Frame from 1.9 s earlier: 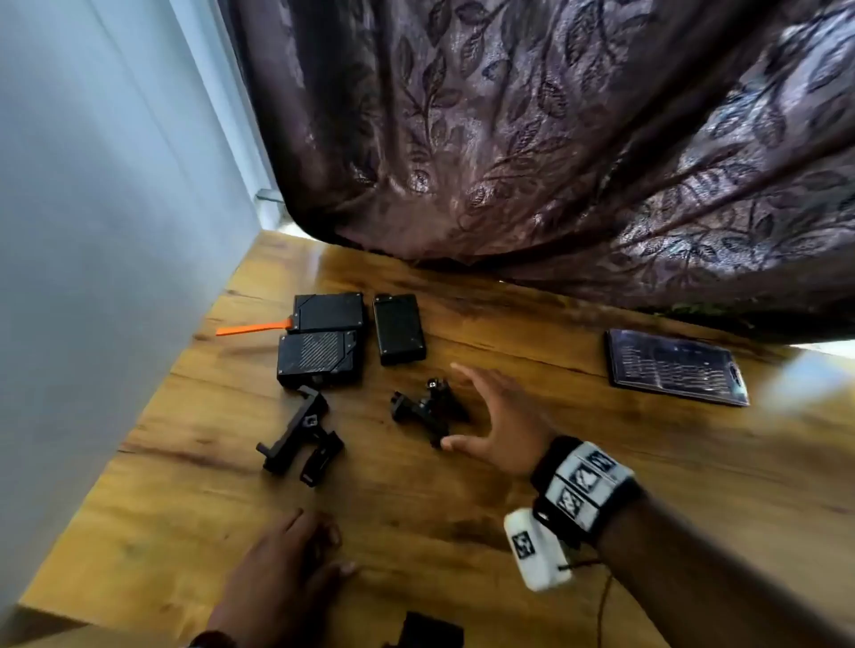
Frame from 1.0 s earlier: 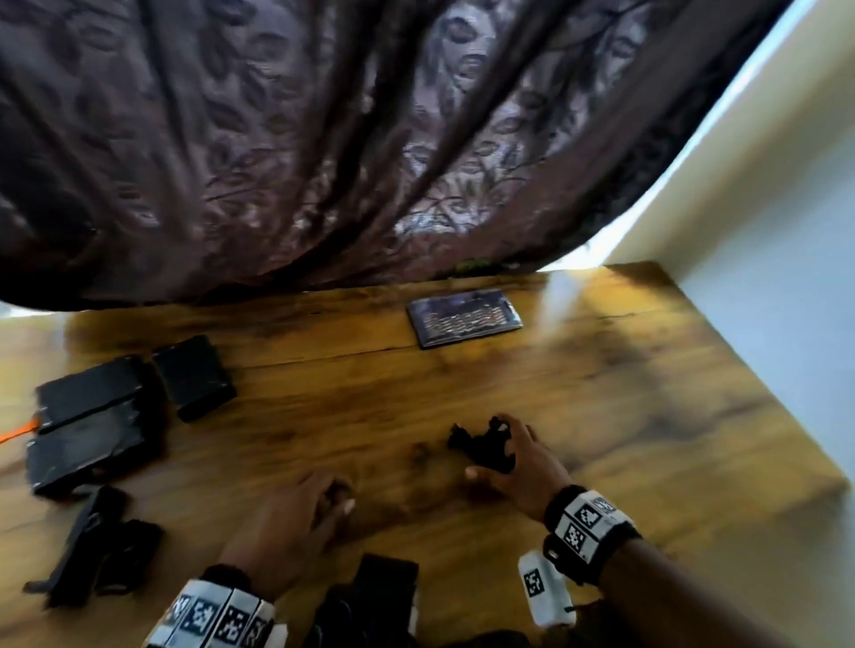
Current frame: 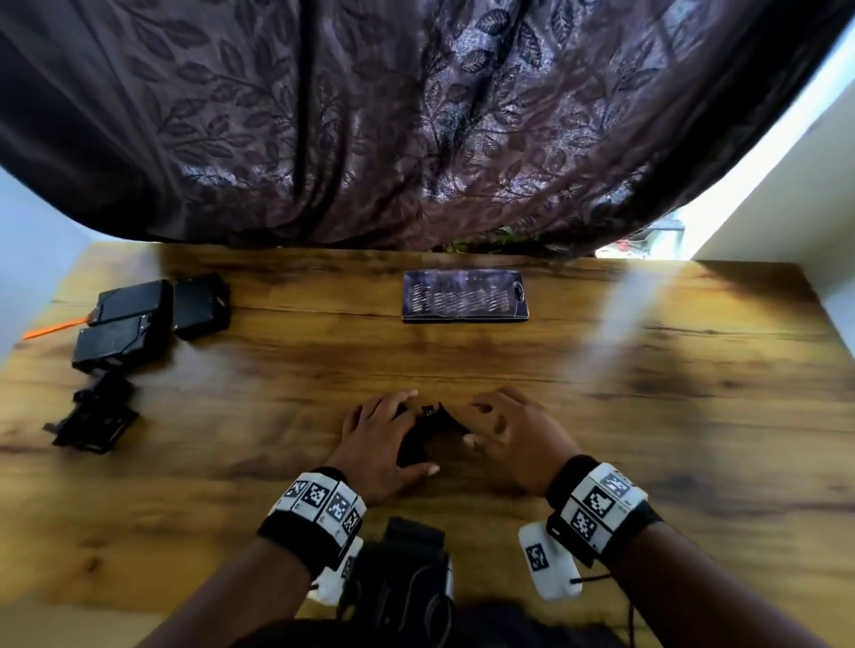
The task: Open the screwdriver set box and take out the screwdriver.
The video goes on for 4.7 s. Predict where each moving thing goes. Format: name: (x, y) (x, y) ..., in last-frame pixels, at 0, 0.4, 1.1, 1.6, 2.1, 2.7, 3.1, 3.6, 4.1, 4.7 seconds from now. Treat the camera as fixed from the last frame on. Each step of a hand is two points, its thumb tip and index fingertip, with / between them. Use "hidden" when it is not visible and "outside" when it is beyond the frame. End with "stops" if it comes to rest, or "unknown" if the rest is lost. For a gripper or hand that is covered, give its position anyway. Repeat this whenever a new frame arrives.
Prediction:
black screwdriver set box with clear lid: (465, 295) (465, 295) (465, 295) (450, 296) (488, 344) (588, 421) (585, 420) (584, 420) (601, 430) (586, 425)
left hand: (439, 462)/(425, 406) (434, 465)/(432, 411) (423, 458)/(422, 393) (420, 319)/(415, 283) (469, 344)/(469, 297) (568, 453)/(579, 375) (567, 453)/(572, 379) (569, 459)/(573, 378) (570, 372)/(569, 362) (555, 356)/(554, 316)
right hand: (465, 436)/(467, 401) (427, 419)/(424, 402) (443, 411)/(445, 381) (463, 319)/(463, 262) (500, 371)/(504, 308) (584, 457)/(595, 375) (571, 459)/(584, 373) (591, 456)/(585, 389) (641, 381)/(639, 357) (648, 370)/(656, 333)

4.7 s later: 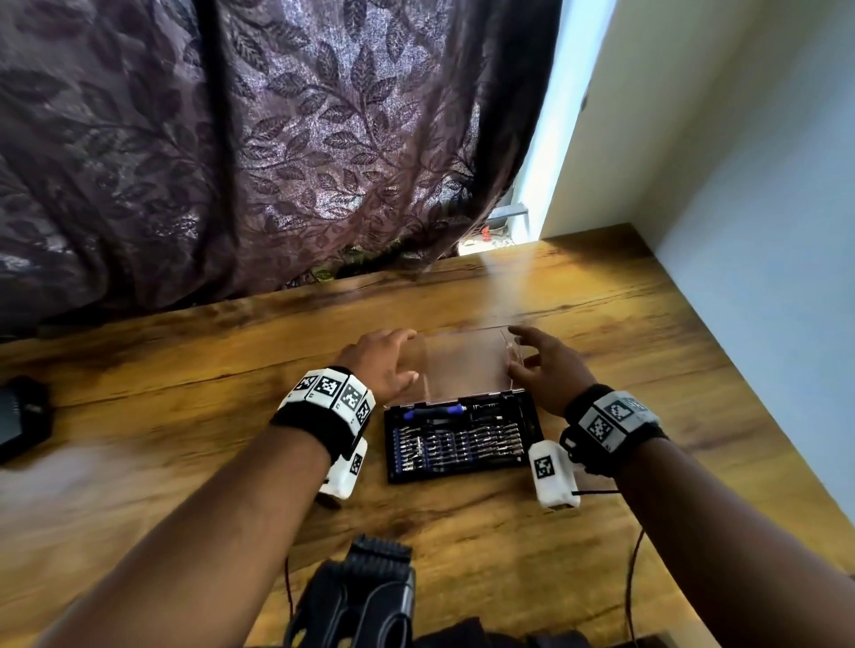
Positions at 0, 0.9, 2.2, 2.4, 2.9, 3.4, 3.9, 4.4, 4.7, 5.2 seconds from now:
blue and black screwdriver: (441, 412) (441, 412) (396, 347) (448, 352) (409, 357) (455, 440) (456, 439) (455, 433) (453, 431) (447, 434)
left hand: (417, 373)/(412, 331) (400, 417)/(393, 417) (376, 324)/(369, 304) (405, 323)/(403, 299) (438, 351)/(435, 355) (479, 462)/(479, 427) (479, 463)/(478, 433) (463, 445)/(474, 425) (479, 462)/(473, 431) (472, 471)/(473, 430)
right hand: (507, 364)/(509, 324) (499, 466)/(500, 391) (503, 435)/(502, 387) (485, 409)/(477, 393) (504, 445)/(495, 437) (492, 451)/(486, 445) (480, 450)/(484, 456) (481, 450)/(466, 438) (479, 449)/(472, 437) (477, 440)/(474, 434)

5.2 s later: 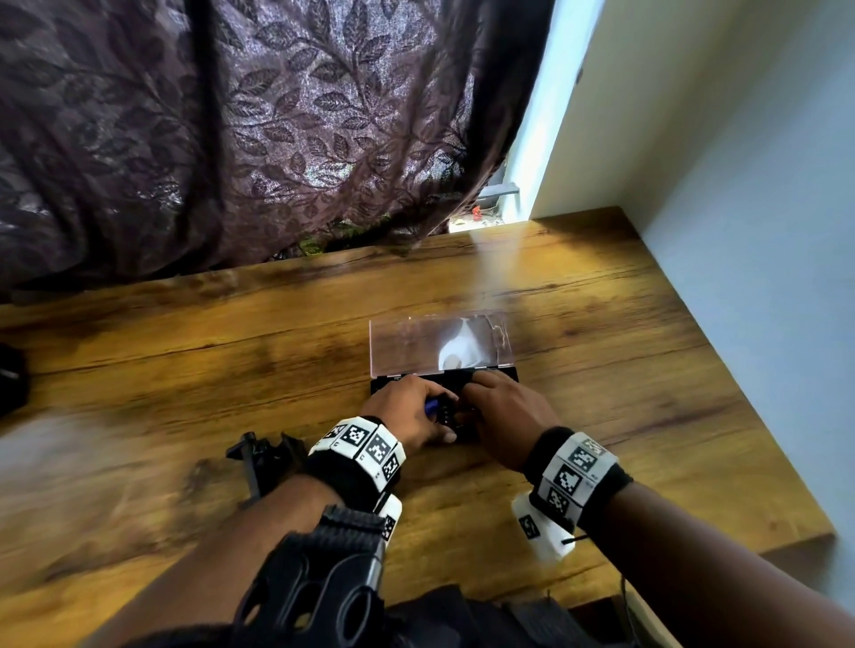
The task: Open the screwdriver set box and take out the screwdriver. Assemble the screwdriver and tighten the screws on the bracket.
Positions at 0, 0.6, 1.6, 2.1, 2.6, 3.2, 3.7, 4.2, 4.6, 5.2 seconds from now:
blue and black screwdriver: (433, 406) (432, 407) (207, 339) (67, 382) (24, 392) (36, 419) (91, 434) (189, 366) (332, 321) (502, 378)
small metal screwdriver bit: hidden hidden (354, 328) (113, 347) (45, 365) (79, 406) (180, 424) hidden hidden hidden
left hand: (456, 442)/(459, 403) (457, 437)/(460, 407) (122, 339)/(167, 339) outside/(26, 392) outside outside (9, 429)/(56, 425) (158, 370)/(178, 352) (206, 407)/(208, 375) (264, 492)/(261, 434)
right hand: (462, 410)/(459, 405) (483, 386)/(483, 389) (376, 315)/(373, 322) (118, 332)/(132, 337) (57, 350)/(68, 357) (97, 402)/(98, 405) (193, 415)/(194, 435) (231, 416)/(236, 383) (305, 364)/(314, 342) (474, 457)/(509, 402)

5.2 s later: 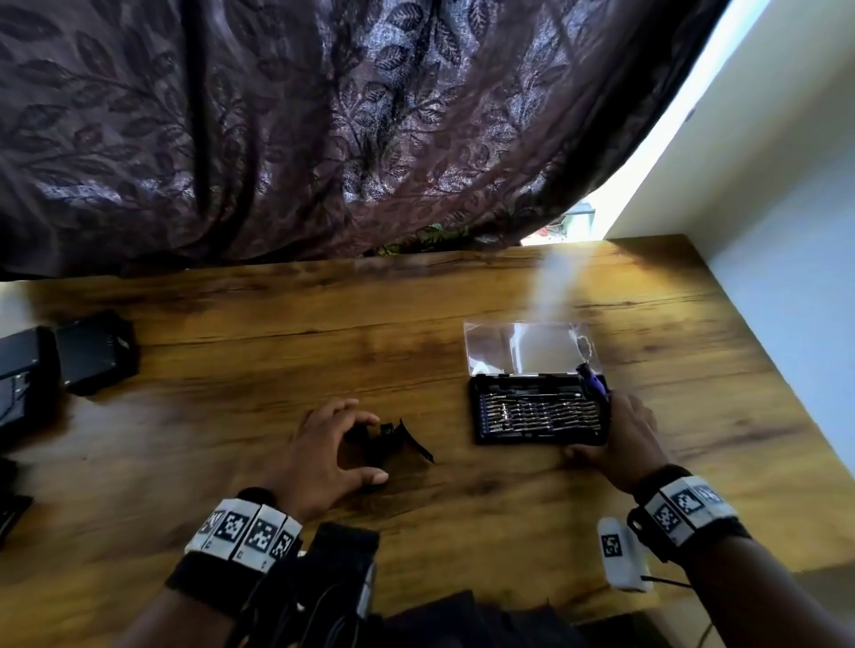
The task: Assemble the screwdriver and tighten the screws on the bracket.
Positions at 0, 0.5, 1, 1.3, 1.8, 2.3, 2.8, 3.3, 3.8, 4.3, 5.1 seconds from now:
black screwdriver set box with clear lid: (538, 409) (436, 372) (315, 394) stops
blue and black screwdriver: (596, 385) (481, 341) (481, 327) (473, 356) (406, 373) (386, 389) (354, 408) (367, 418) (362, 420) (365, 424) (369, 428)
small metal screwdriver bit: hidden hidden (496, 405) (413, 410) (376, 429) (371, 434) hidden hidden hidden hidden hidden
left hand: (386, 474)/(380, 419) (379, 473)/(370, 411) (378, 443)/(370, 398) (396, 446)/(393, 416) (390, 437)/(385, 417) (393, 437)/(387, 417) (394, 436)/(387, 417) (395, 433)/(389, 414) (401, 462)/(381, 409) (392, 476)/(372, 409) (392, 476)/(371, 410)
right hand: (569, 458)/(600, 408) (470, 399)/(493, 355) (466, 331)/(469, 353) (472, 350)/(474, 336) (405, 380)/(400, 323) (383, 393)/(369, 338) (346, 384)/(308, 344) (346, 400)/(347, 368) (360, 408)/(330, 391) (359, 414)/(317, 393) (339, 406)/(337, 376)

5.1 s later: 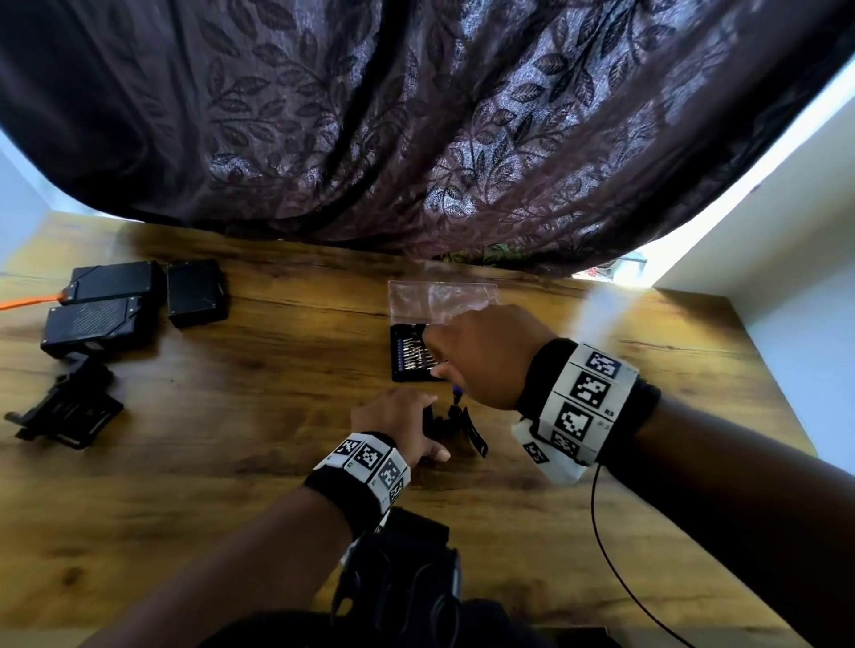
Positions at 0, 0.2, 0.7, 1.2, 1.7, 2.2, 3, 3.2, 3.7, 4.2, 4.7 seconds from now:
blue and black screwdriver: (457, 391) (458, 392) (461, 388) (465, 385) (460, 389) (463, 384) (462, 392) (461, 394) (461, 387) (472, 375) (467, 381)
right hand: (436, 366)/(434, 342) (451, 377)/(426, 344) (440, 364)/(435, 333) (444, 358)/(452, 331) (442, 366)/(438, 336) (460, 369)/(434, 339) (455, 376)/(444, 362) (450, 372)/(448, 357) (460, 377)/(447, 360) (483, 371)/(467, 365) (468, 368)/(465, 368)

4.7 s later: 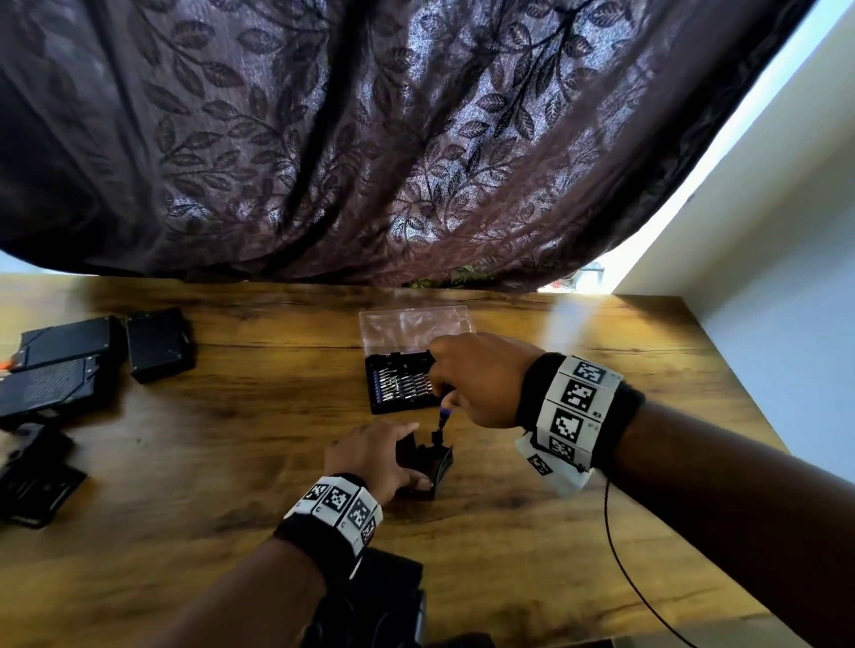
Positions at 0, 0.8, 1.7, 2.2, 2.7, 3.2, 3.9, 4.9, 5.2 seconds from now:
small black bracket: (426, 462) (424, 459) (426, 461) (428, 463) (522, 420) (610, 443) (671, 418) hidden hidden
blue and black screwdriver: (445, 409) (436, 416) (420, 418) (445, 353) (583, 381) (634, 408) (812, 461) (389, 396) (279, 417)
small metal screwdriver bit: hidden hidden hidden hidden (566, 320) (614, 349) (798, 397) (318, 357) (217, 377)
left hand: (432, 475)/(415, 413) (432, 481)/(417, 412) (430, 482)/(417, 416) (428, 491)/(420, 417) (525, 459)/(506, 392) (600, 478)/(602, 407) (675, 441)/(654, 390) (175, 497)/(154, 460) (48, 510)/outside
right hand: (444, 396)/(441, 396) (435, 390)/(451, 387) (424, 400)/(432, 382) (441, 347)/(473, 344) (558, 422)/(559, 417) (622, 462)/(625, 432) (806, 477)/(777, 482) (413, 411)/(396, 419) (285, 427)/(288, 439)

